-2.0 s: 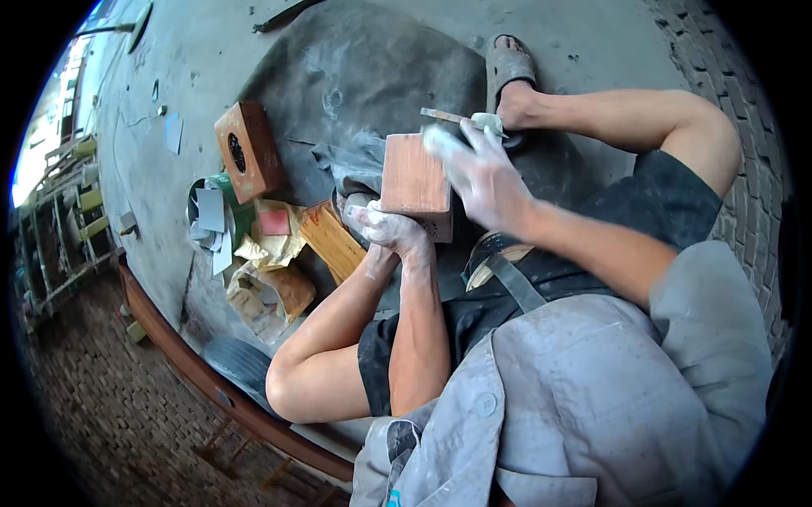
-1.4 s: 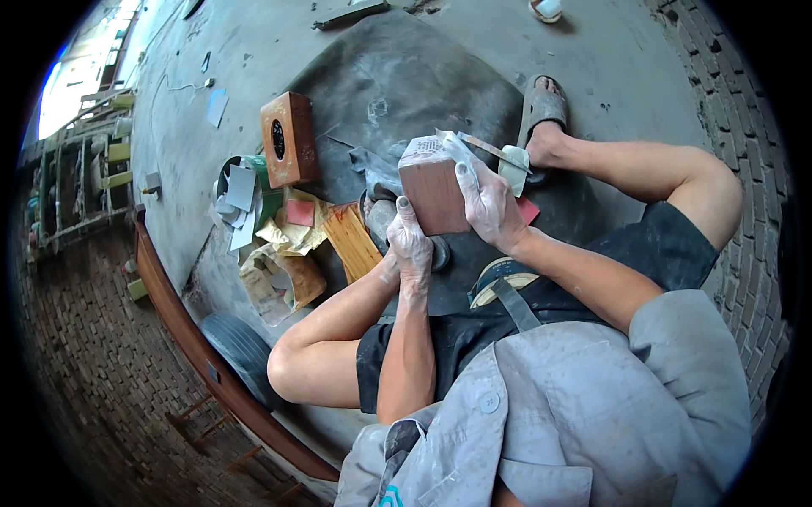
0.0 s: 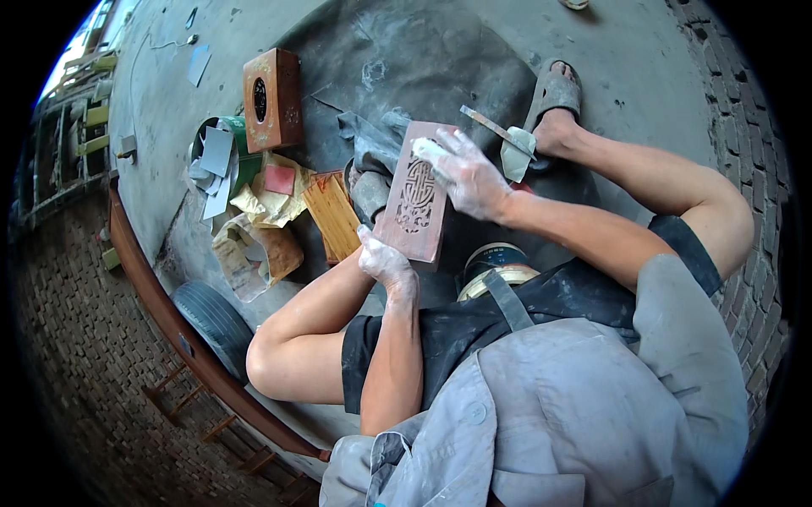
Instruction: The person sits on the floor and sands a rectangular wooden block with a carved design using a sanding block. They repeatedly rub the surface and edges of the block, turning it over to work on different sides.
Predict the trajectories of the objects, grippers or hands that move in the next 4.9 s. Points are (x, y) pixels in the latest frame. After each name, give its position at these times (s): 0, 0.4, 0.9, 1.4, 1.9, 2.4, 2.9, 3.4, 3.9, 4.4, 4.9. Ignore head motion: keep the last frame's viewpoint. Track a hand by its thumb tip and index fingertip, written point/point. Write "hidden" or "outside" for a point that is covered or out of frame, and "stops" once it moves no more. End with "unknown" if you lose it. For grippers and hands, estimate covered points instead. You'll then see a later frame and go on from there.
carved reddish wooden box: (417, 195) (411, 194) (407, 187) (409, 186) (410, 183) (413, 183) (415, 181) (416, 185) (415, 188) (417, 182) (417, 175)
pale folded sanding pad: (428, 152) (410, 142) (449, 131) (482, 137) (452, 150) (443, 145) (455, 132) (446, 144) (423, 137) (432, 120) (394, 178)
left hand: (360, 222)/(393, 230) (341, 222)/(373, 235) (331, 219)/(361, 234) (332, 217)/(362, 229) (331, 213)/(363, 228) (336, 214)/(365, 230) (340, 214)/(368, 230) stops
right hand: (440, 185)/(418, 160) (425, 167)/(405, 145) (447, 140)/(440, 128) (484, 147)/(477, 136) (470, 172)/(447, 150) (446, 177)/(435, 154) (449, 164)/(442, 141) (443, 161)/(440, 140) (424, 162)/(416, 140) (432, 147)/(421, 126) (415, 204)/(391, 186)

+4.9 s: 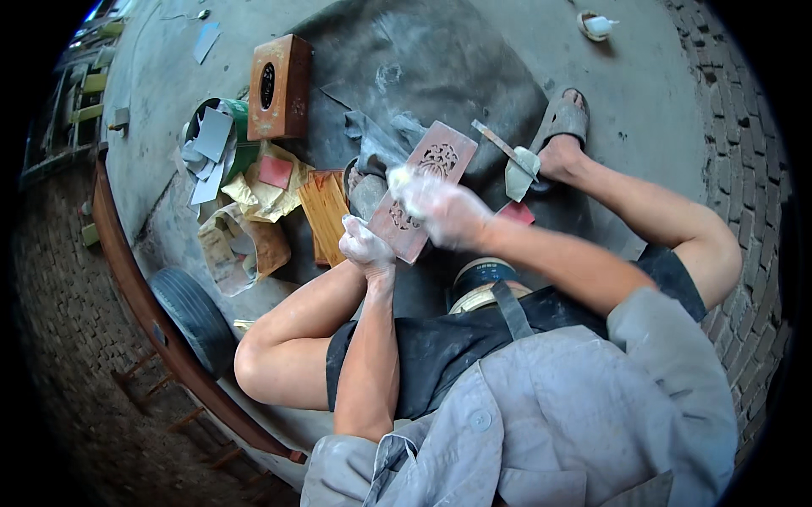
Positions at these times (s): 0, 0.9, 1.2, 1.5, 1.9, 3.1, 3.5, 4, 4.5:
pale folded sanding pad: (403, 181) (423, 172) (424, 174) (434, 162) (414, 199) (440, 180) (421, 231) (443, 193) (429, 226)
left hand: (345, 216)/(367, 231) (349, 215)/(373, 231) (350, 213)/(374, 229) (347, 212)/(373, 229) (350, 215)/(373, 233) (335, 219)/(370, 236) (332, 218)/(366, 235) (327, 218)/(363, 236) (330, 209)/(370, 225)
right hand: (421, 211)/(399, 189) (431, 202)/(414, 176) (434, 206)/(417, 176) (442, 194)/(426, 170) (429, 233)/(410, 206) (448, 214)/(435, 183) (443, 263)/(416, 236) (461, 227)/(436, 200) (455, 260)/(429, 232)

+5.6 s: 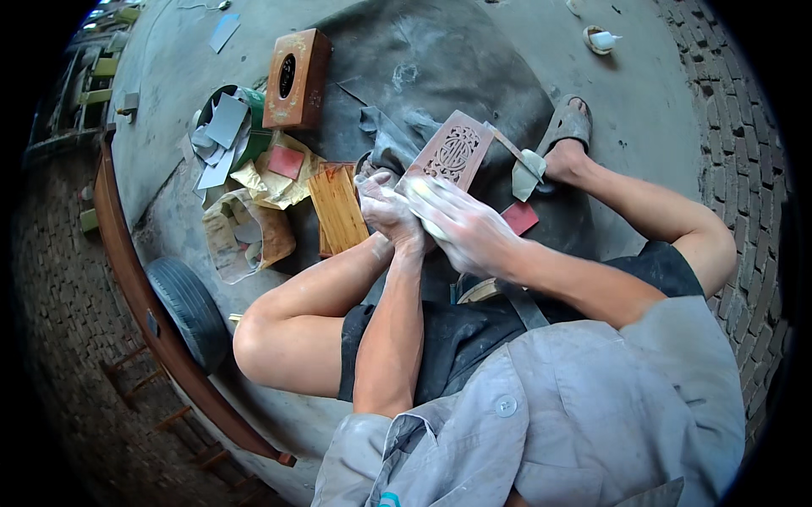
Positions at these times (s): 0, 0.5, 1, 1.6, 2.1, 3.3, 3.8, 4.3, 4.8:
pale folded sanding pad: (420, 194) (425, 160) (417, 173) (413, 195) (409, 179) (448, 191) (418, 182) (436, 146) (407, 199)
left hand: (364, 177)/(385, 177) (359, 192)/(381, 189) (355, 196)/(380, 195) (356, 194)/(381, 191) (393, 177)/(399, 174) (395, 170)/(386, 154) (370, 179)/(378, 167) (361, 186)/(374, 174) (359, 192)/(376, 181)
right hand: (440, 235)/(419, 200) (427, 195)/(411, 168) (427, 211)/(413, 190) (435, 227)/(411, 204) (428, 223)/(411, 187) (462, 232)/(449, 198) (442, 221)/(416, 189) (438, 195)/(422, 168) (425, 234)/(403, 205)

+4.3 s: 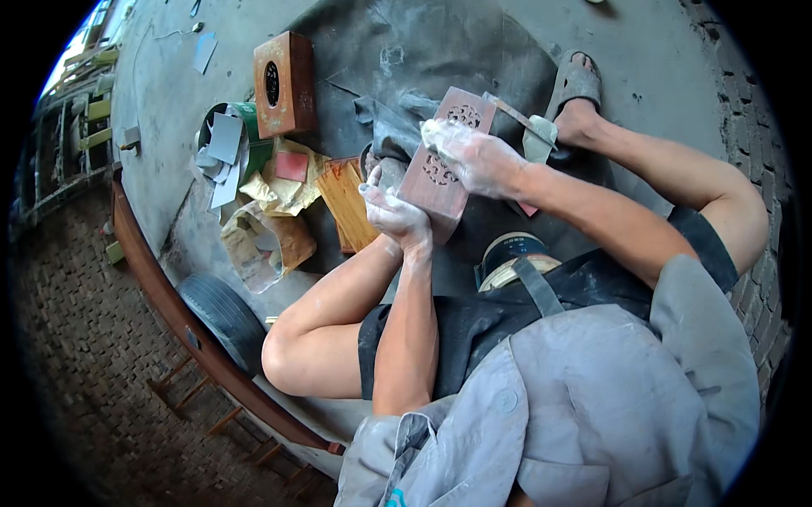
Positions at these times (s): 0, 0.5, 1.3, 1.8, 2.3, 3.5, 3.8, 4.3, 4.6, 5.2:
carved reddish wooden box: (448, 155) (452, 152) (447, 160) (447, 162) (454, 158) (454, 159) (443, 176) (453, 151) (447, 153) (430, 169)
pale folded sanding pad: (435, 133) (410, 197) (432, 154) (448, 191) (492, 112) (498, 115) (450, 111) (414, 182) (392, 201) (442, 120)
left hand: (365, 187)/(379, 170) (364, 192)/(383, 176) (366, 197)/(379, 177) (361, 200)/(387, 185) (371, 190)/(392, 176) (388, 191)/(410, 202) (384, 191)/(410, 203) (371, 193)/(402, 204) (369, 192)/(396, 193) (341, 212)/(381, 211)
right hand: (446, 185)/(424, 159) (435, 230)/(407, 203) (445, 192)/(426, 170) (474, 219)/(446, 198) (492, 126)/(485, 113) (486, 109)/(478, 96) (473, 126)/(456, 109) (442, 209)/(415, 185) (428, 226)/(391, 203) (452, 147)/(437, 122)

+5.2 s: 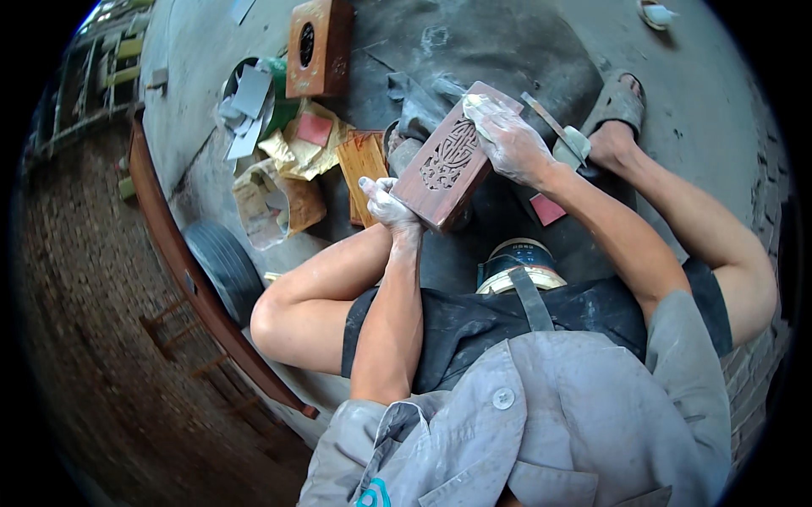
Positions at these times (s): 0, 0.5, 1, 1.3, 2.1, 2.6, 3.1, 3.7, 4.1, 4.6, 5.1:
pale folded sanding pad: (476, 106) (456, 170) (468, 179) (471, 178) (442, 196) (476, 153) (524, 67) (531, 66) (485, 132) (510, 86) (501, 77)
left hand: (356, 181)/(397, 187) (357, 177)/(394, 189) (357, 178)/(396, 188) (358, 177)/(396, 187) (356, 178)/(396, 189) (359, 177)/(398, 191) (347, 183)/(384, 196) (392, 143)/(413, 176) (351, 167)/(382, 182) (357, 166)/(387, 183) (359, 166)/(389, 182)
right hand: (482, 136)/(471, 107) (481, 198)/(457, 172) (476, 222)/(453, 195) (474, 227)/(454, 198) (464, 222)/(445, 197) (481, 200)/(469, 170) (526, 87)/(521, 69) (529, 84)/(523, 62) (493, 164)/(481, 131) (491, 115)/(499, 88) (482, 106)/(491, 80)

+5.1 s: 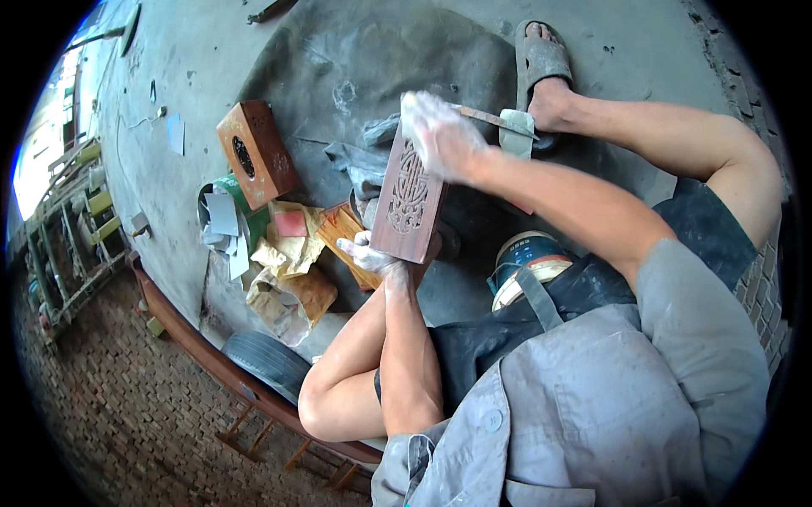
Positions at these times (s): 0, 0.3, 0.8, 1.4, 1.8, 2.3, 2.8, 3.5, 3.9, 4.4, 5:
carved reddish wooden box: (411, 185) (412, 182) (423, 165) (417, 174) (414, 180) (413, 176) (414, 172) (416, 174) (414, 173) (408, 166) (418, 159)
pale folded sanding pad: (412, 105) (411, 101) (377, 222) (401, 131) (404, 109) (403, 123) (411, 98) (456, 98) (432, 134) (424, 137) (413, 226)
left hand: (341, 242)/(373, 244) (340, 246)/(372, 247) (339, 238)/(377, 235) (338, 239)/(379, 232) (340, 235)/(380, 230) (339, 235)/(377, 230) (343, 233)/(380, 228) (340, 235)/(379, 231) (339, 233)/(378, 224) (337, 228)/(372, 212) (342, 226)/(374, 210)
right hand: (411, 142)/(407, 112) (408, 139)/(402, 113) (402, 232)/(375, 212) (420, 172)/(393, 155) (413, 156)/(392, 132) (412, 166)/(395, 142) (415, 111)/(408, 95) (463, 115)/(449, 95) (453, 159)/(427, 138) (448, 169)/(419, 150) (452, 223)/(406, 220)

